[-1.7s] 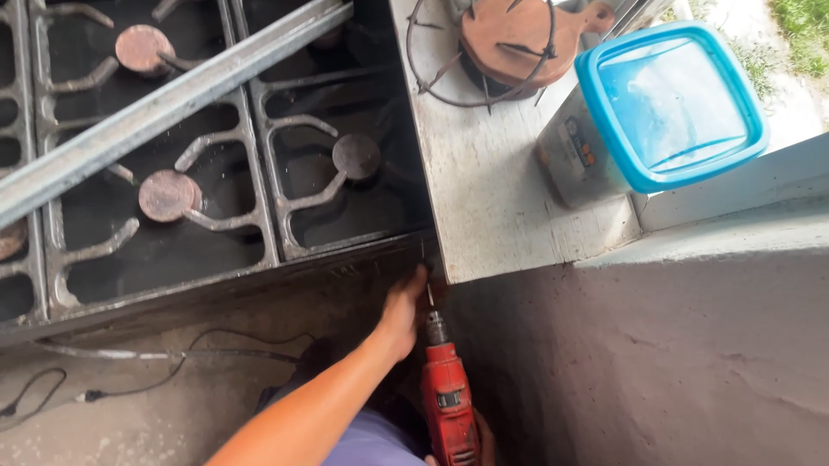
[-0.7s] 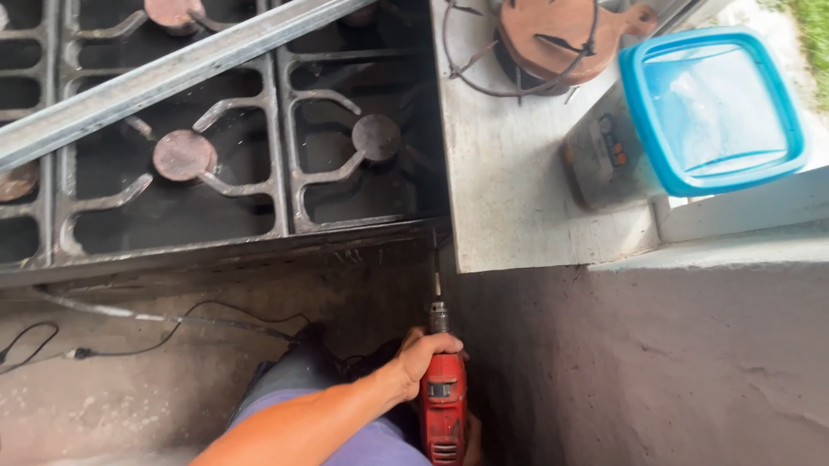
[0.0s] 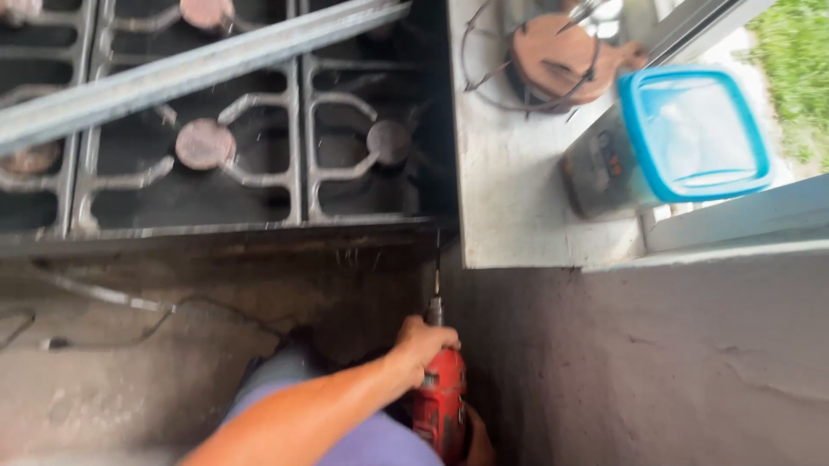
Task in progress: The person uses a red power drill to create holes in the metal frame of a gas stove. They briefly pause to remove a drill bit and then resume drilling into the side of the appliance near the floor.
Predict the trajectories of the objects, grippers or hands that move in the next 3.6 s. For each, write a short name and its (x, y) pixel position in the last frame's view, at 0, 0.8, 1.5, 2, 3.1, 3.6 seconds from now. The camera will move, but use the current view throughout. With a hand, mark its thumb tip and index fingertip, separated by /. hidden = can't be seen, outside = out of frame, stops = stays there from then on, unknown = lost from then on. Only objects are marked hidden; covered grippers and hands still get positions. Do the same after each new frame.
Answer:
red power drill: (440, 386) (447, 385) (451, 390) (453, 385) (452, 367) (422, 391)
left hand: (458, 345)/(441, 337) (461, 347)/(442, 337) (463, 346)/(450, 342) (465, 341)/(452, 339) (469, 327)/(457, 326) (426, 336)/(410, 337)
right hand: (449, 424)/(457, 403) (435, 435)/(460, 403) (464, 450)/(479, 420) (465, 445)/(478, 414) (452, 442)/(483, 396) (426, 459)/(451, 394)

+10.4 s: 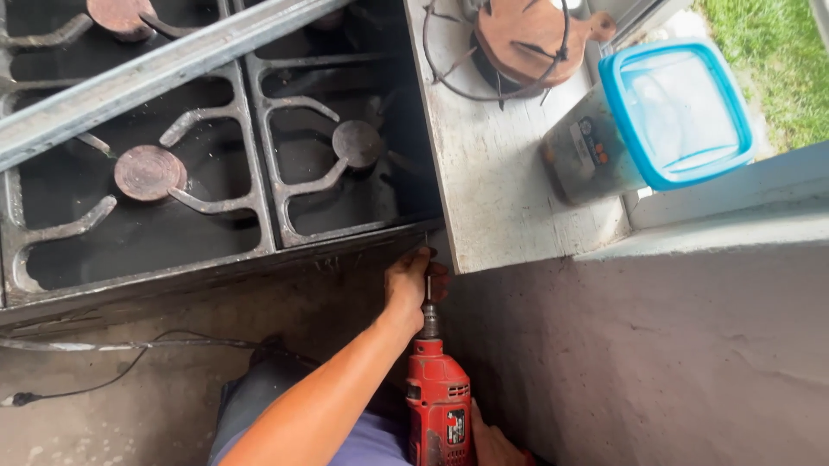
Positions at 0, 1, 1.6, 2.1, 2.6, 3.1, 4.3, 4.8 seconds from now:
left hand: (426, 251)/(435, 254) (419, 246)/(428, 253) (452, 355)/(437, 355) (446, 349)/(432, 352) (447, 349)/(432, 351) (447, 349)/(430, 352) (458, 304)/(433, 318) (449, 341)/(439, 338)
right hand: (425, 451)/(471, 386) (433, 453)/(470, 388) (458, 433)/(474, 407) (469, 450)/(464, 417) (450, 456)/(467, 419) (450, 458)/(468, 416) (450, 464)/(477, 402) (451, 449)/(474, 398)

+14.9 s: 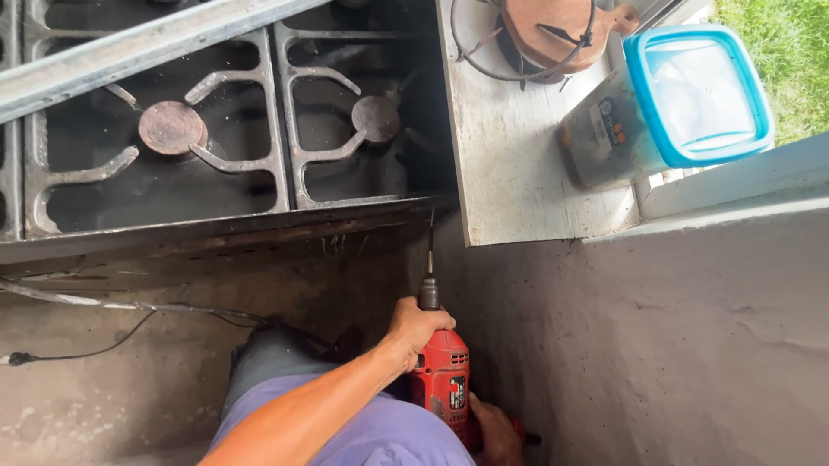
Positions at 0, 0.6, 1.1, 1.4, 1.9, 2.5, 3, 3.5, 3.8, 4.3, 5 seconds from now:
right hand: (454, 434)/(473, 395) (455, 431)/(472, 395) (459, 429)/(473, 395) (461, 423)/(473, 395) (456, 417)/(470, 395) (456, 425)/(471, 395) (451, 431)/(472, 396) stops

